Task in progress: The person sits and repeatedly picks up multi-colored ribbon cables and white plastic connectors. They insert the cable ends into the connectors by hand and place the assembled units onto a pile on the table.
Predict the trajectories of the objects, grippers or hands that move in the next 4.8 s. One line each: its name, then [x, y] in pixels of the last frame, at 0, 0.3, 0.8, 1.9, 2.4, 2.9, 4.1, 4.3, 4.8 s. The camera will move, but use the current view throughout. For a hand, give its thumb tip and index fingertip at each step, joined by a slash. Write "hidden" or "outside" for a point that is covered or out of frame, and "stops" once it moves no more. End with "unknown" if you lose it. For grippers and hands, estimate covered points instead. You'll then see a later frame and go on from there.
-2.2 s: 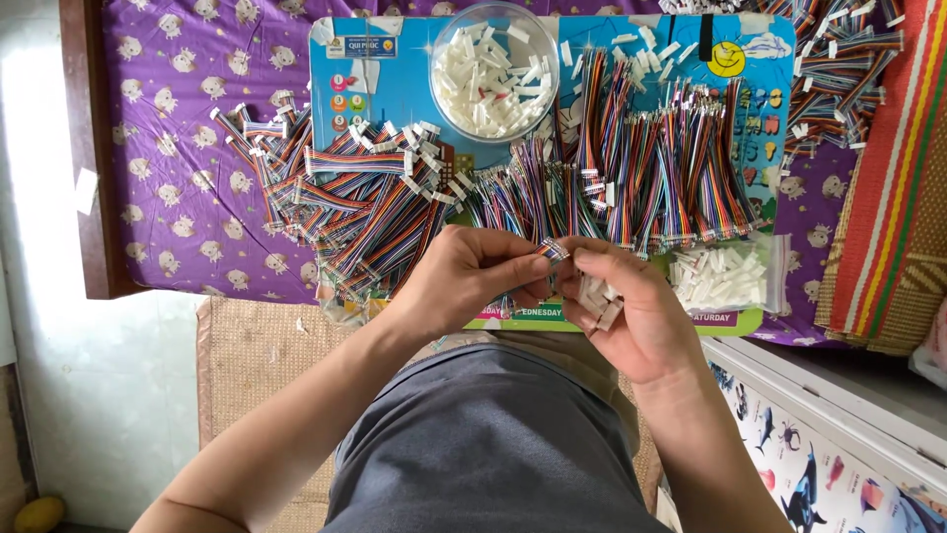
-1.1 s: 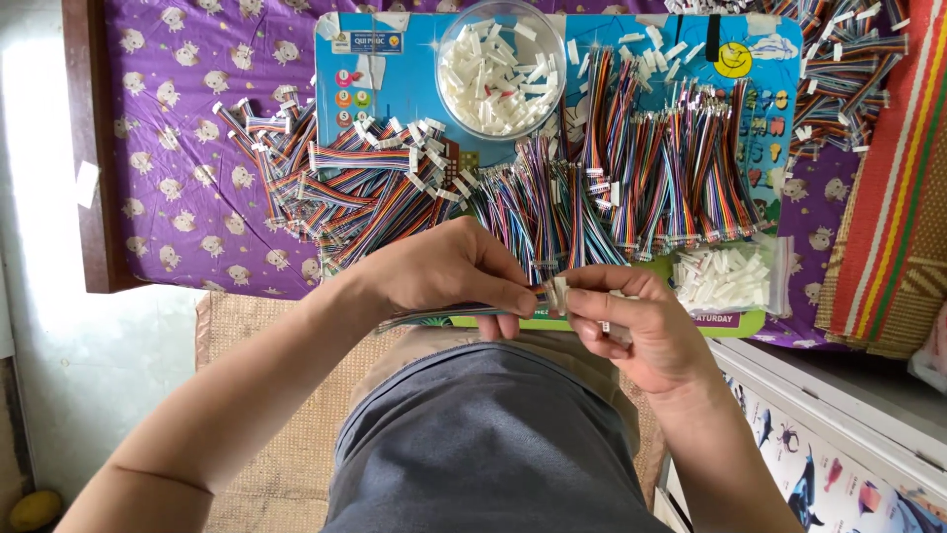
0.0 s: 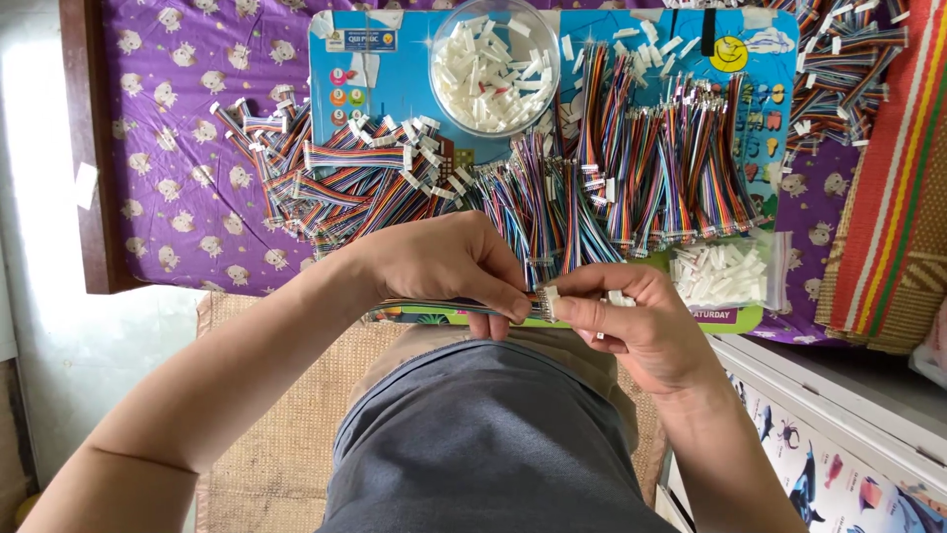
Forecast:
rainbow ribbon cable: [459, 305] [458, 299] [455, 303] [483, 281] [494, 282] [392, 203] hidden hidden hidden
rainbow ribbon cable: hidden hidden hidden hidden hidden [572, 227] [512, 235] [523, 283] [519, 309]
white plastic connector: [550, 302] [548, 300] [533, 290] [530, 280] [525, 280] hidden hidden hidden hidden
handful of white plastic connectors: [616, 303] [611, 304] [591, 302] hidden hidden hidden [577, 333] [626, 308] [623, 295]
left hand: [526, 317]/[538, 313] [522, 310]/[536, 306] [517, 303]/[524, 312] [510, 292]/[494, 297] [514, 288]/[491, 296] [419, 195]/[407, 169] [513, 163]/[530, 179] [569, 248]/[564, 265] [571, 286]/[556, 303]
right hand: [559, 307]/[548, 292] [554, 303]/[546, 287] [535, 297]/[530, 287] [532, 283]/[531, 272] [528, 282]/[525, 272] [580, 269]/[585, 272] [526, 328]/[527, 345] [602, 253]/[586, 285] [584, 245]/[569, 249]

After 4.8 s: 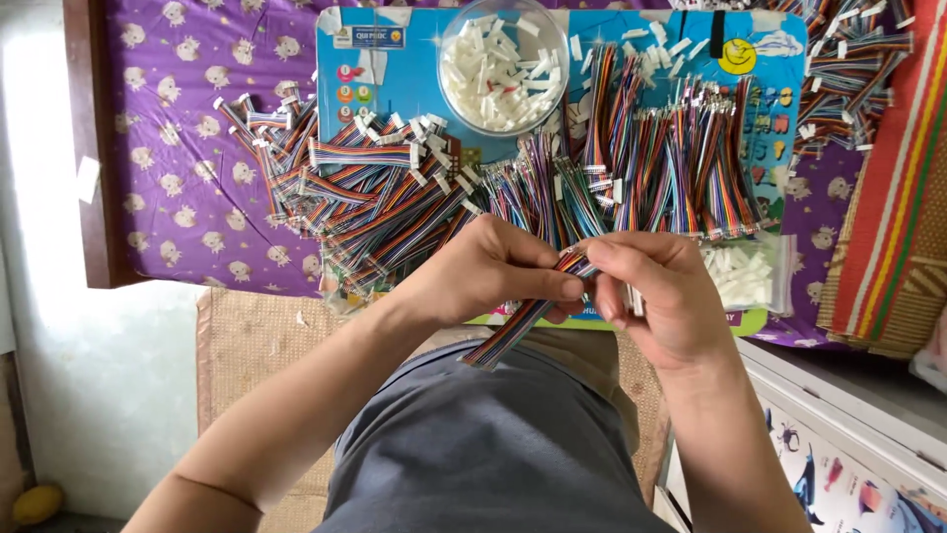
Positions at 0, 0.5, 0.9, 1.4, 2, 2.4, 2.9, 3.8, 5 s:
rainbow ribbon cable: [528, 312] [523, 315] [519, 318] [511, 318] [515, 311] [514, 310] [512, 300] [498, 316] [458, 309]
handful of white plastic connectors: [633, 301] [626, 308] [622, 307] [613, 311] [606, 314] [603, 315] [609, 300] [604, 322] [606, 326]
left hand: [582, 290]/[567, 307] [579, 292]/[569, 304] [576, 299]/[569, 308] [566, 295]/[561, 302] [574, 276]/[572, 290] [565, 277]/[570, 284] [560, 273]/[564, 287] [551, 301]/[552, 310] [527, 311]/[536, 308]
right hand: [595, 249]/[580, 253] [594, 250]/[575, 261] [595, 247]/[584, 280] [586, 245]/[587, 302] [575, 240]/[566, 253] [573, 244]/[568, 250] [605, 240]/[572, 233] [577, 295]/[559, 280] [568, 301]/[548, 276]

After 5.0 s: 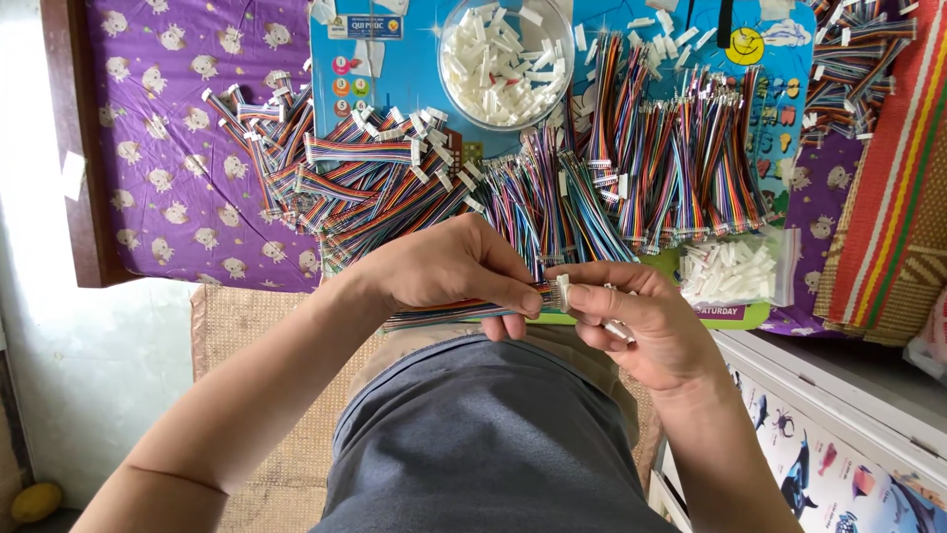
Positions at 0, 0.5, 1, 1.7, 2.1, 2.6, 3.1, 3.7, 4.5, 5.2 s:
rainbow ribbon cable: [466, 308] [468, 306] [471, 302] [489, 298] [487, 299] [504, 300] [508, 300] [498, 288] [494, 288] [476, 279]
handful of white plastic connectors: [617, 324] [617, 326] [622, 304] [618, 299] [609, 300] stops
left hand: [538, 312]/[547, 307] [541, 312]/[546, 306] [541, 308]/[550, 307] [534, 295]/[537, 317] [537, 301]/[541, 313] [549, 271]/[539, 287] [546, 271]/[535, 280] [542, 281]/[543, 293] [549, 280]/[551, 290] [542, 282]/[533, 297]
right hand: [578, 299]/[557, 273] [575, 298]/[556, 271] [572, 301]/[561, 275] [566, 294]/[557, 283] stops

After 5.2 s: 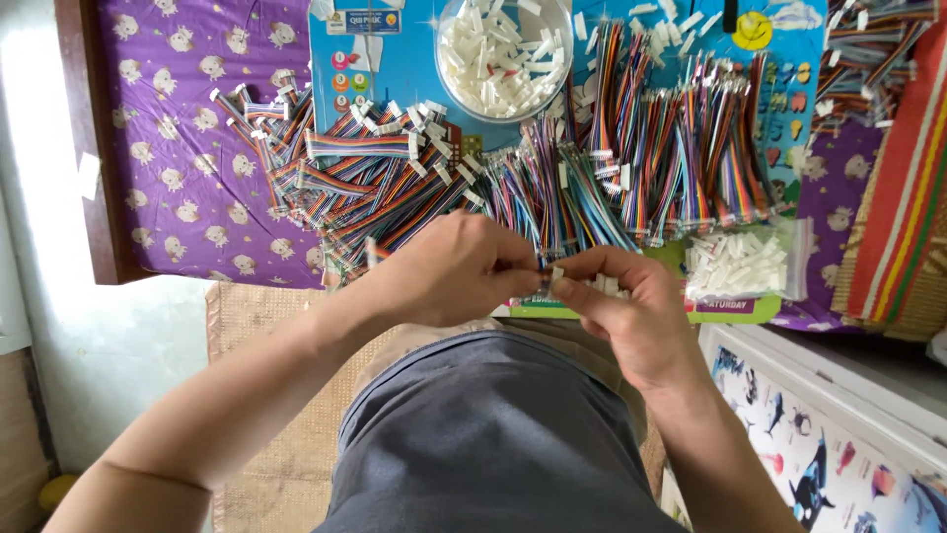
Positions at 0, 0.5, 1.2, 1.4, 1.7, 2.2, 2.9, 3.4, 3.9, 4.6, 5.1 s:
rainbow ribbon cable: [466, 269] [488, 270] [470, 246] [467, 247] [479, 261] [482, 274] [391, 215] stops
rainbow ribbon cable: hidden hidden hidden hidden hidden hidden [592, 213] [596, 209] [593, 203] [562, 221] [546, 236]
white plastic connector: [556, 280] [559, 277] [565, 263] [562, 263] [559, 272] [557, 276] [503, 237] [464, 210] [464, 210] [464, 210] hidden
handful of white plastic connectors: [607, 286] [606, 284] [603, 311] [600, 311] [603, 298] [602, 282] hidden hidden hidden hidden [597, 324]
left hand: [536, 273]/[528, 289] [532, 277]/[512, 287] [532, 266]/[530, 258] [542, 271]/[533, 267] [546, 275]/[541, 254] [531, 259]/[513, 270] [500, 220]/[504, 197] [536, 248]/[544, 240] [582, 219]/[607, 225] [582, 240]/[581, 269] [559, 228]/[564, 241]
right hand: [558, 287]/[555, 276] [563, 282]/[559, 271] [572, 263]/[559, 260] [568, 264]/[555, 260] [563, 272]/[556, 264] [560, 276]/[553, 266] [598, 270]/[614, 267] [623, 249]/[627, 258] [592, 311]/[595, 332] [556, 319]/[555, 324] [537, 326]/[551, 344]

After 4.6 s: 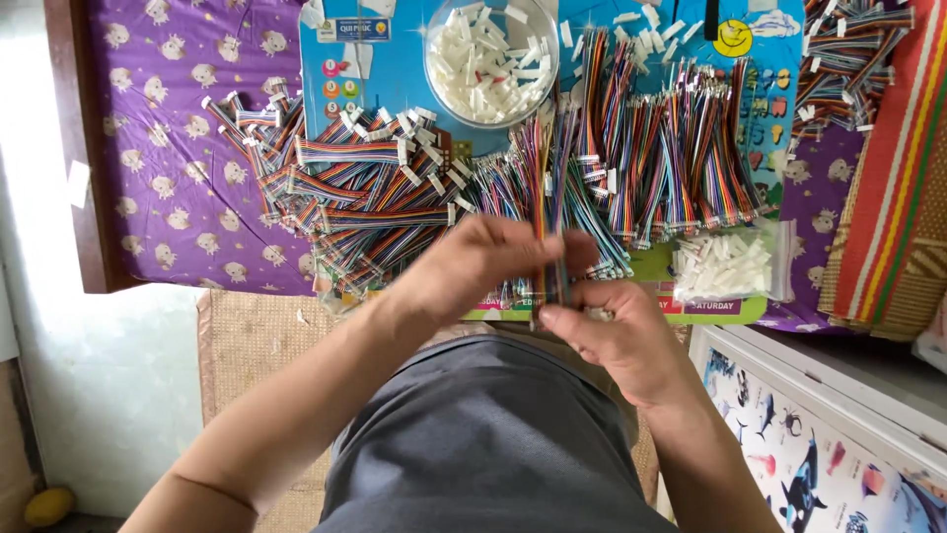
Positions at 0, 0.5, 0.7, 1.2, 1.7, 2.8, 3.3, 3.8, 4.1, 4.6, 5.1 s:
rainbow ribbon cable: [550, 222] [534, 237] [510, 247] [513, 301] [509, 302] [508, 303] [507, 304] [505, 305] [505, 303] [504, 290] [508, 276]
handful of white plastic connectors: hidden [586, 324] [578, 335] [602, 298] [629, 253] hidden hidden hidden hidden hidden hidden
left hand: [569, 240]/[569, 269] [546, 228]/[552, 242] [510, 162]/[526, 172] [567, 262]/[554, 282] [560, 263]/[556, 279] [552, 260]/[546, 274] [558, 257]/[555, 271] [562, 263]/[556, 278] [557, 252]/[554, 268] [546, 248]/[552, 254] [548, 248]/[555, 252]
right hand: [546, 320]/[545, 325] [527, 326]/[542, 344] [526, 344]/[537, 360] [583, 221]/[570, 224] [560, 222]/[561, 237] [583, 222]/[571, 236] [582, 231]/[574, 222] [572, 230]/[567, 232] [576, 220]/[569, 225] [579, 221]/[568, 222] [587, 230]/[575, 221]

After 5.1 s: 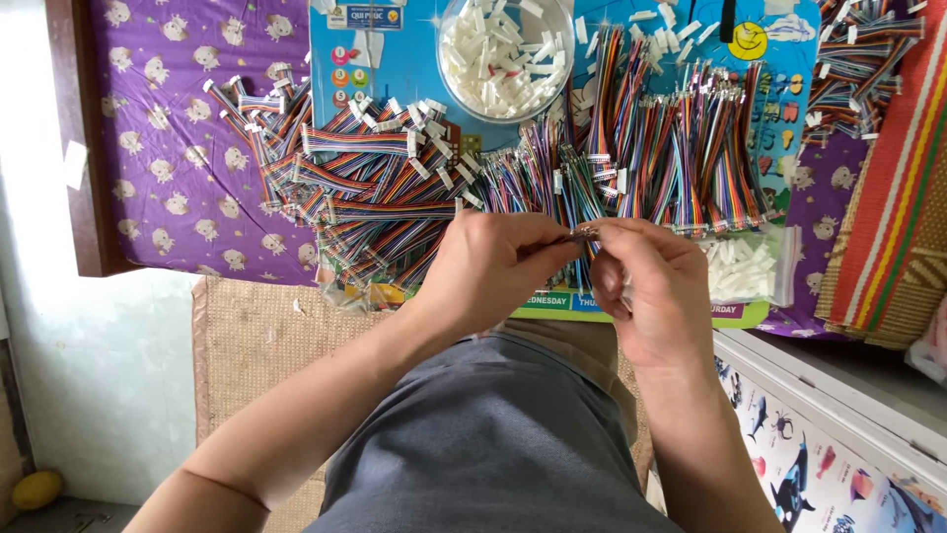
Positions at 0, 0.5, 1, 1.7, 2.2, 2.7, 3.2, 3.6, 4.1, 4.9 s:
rainbow ribbon cable: [522, 274] [526, 299] [525, 300] [522, 301] [518, 299] [518, 299] [514, 286] [503, 287] [496, 277] [490, 296]
handful of white plastic connectors: hidden hidden hidden [615, 282] [612, 278] [612, 288] [607, 278] [604, 270] [600, 260] [598, 289]
left hand: [564, 248]/[571, 252] [577, 255]/[572, 268] [579, 256]/[572, 273] [584, 263]/[573, 275] [576, 260]/[567, 271] [570, 259]/[563, 271] [578, 239]/[579, 261] [573, 241]/[572, 265] [554, 237]/[561, 251] [555, 281]/[556, 291]
right hand: [603, 231]/[591, 222] [589, 240]/[587, 228] [592, 239]/[586, 224] [583, 220]/[569, 228] [578, 220]/[566, 233] [582, 221]/[563, 241] [584, 203]/[573, 212] [590, 205]/[570, 239] [611, 232]/[573, 203] [585, 251]/[567, 233]

